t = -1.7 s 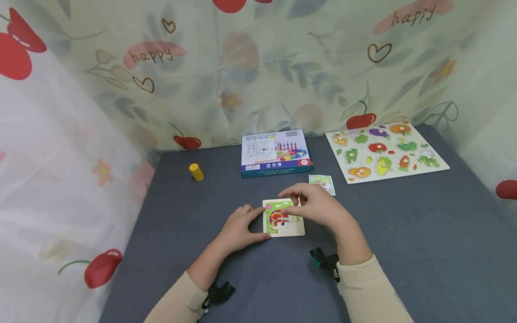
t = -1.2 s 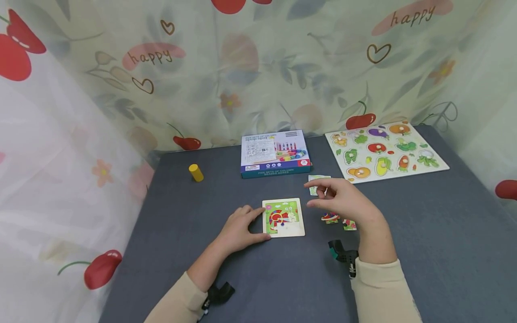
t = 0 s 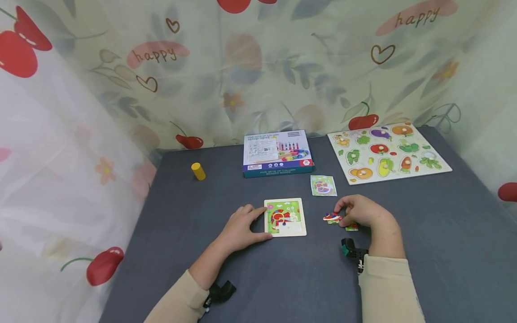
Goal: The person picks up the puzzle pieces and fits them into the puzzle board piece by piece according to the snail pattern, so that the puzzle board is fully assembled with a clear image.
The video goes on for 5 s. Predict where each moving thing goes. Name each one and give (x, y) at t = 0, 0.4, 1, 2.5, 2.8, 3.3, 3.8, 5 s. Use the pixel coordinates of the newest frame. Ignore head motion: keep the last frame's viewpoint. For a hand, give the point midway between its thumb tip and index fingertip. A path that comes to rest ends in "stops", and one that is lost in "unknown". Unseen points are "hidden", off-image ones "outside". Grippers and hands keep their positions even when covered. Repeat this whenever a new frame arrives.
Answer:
red and purple snail shell puzzle piece: (332, 218) (330, 213) (327, 199) (284, 224) (283, 224) (282, 225) (280, 227) (284, 227)
right hand: (334, 217) (332, 213) (330, 199) (291, 219) (291, 223) (281, 224) (282, 227) (291, 202)

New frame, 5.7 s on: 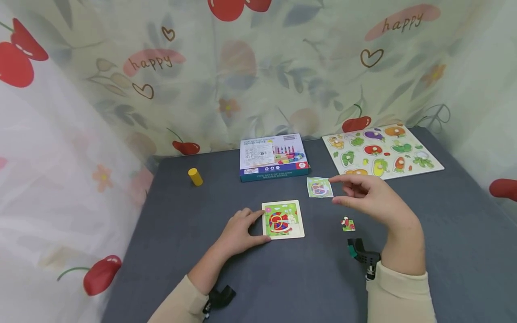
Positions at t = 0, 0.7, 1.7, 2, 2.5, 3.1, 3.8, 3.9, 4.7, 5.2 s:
green corner puzzle piece with red mushroom: (347, 224) (347, 224) (342, 217) (335, 209) (334, 208) (333, 209) (334, 206) (335, 205) (349, 180) (325, 186)
right hand: (329, 190) (348, 211) (342, 214) (332, 208) (331, 207) (332, 208) (330, 204) (332, 203) (346, 180) (324, 187)

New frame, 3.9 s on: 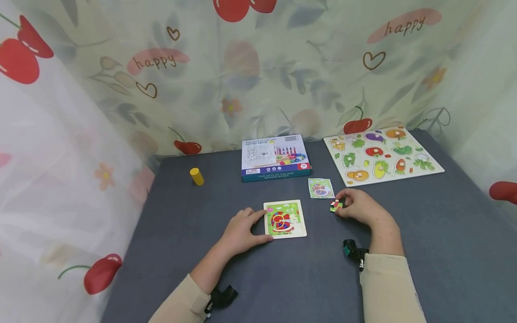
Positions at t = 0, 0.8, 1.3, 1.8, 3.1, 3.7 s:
green corner puzzle piece with red mushroom: (336, 205) (351, 180) (328, 185) (308, 208) (298, 224) (296, 226)
right hand: (333, 204) (348, 180) (327, 187) (307, 207) (295, 224) (293, 226)

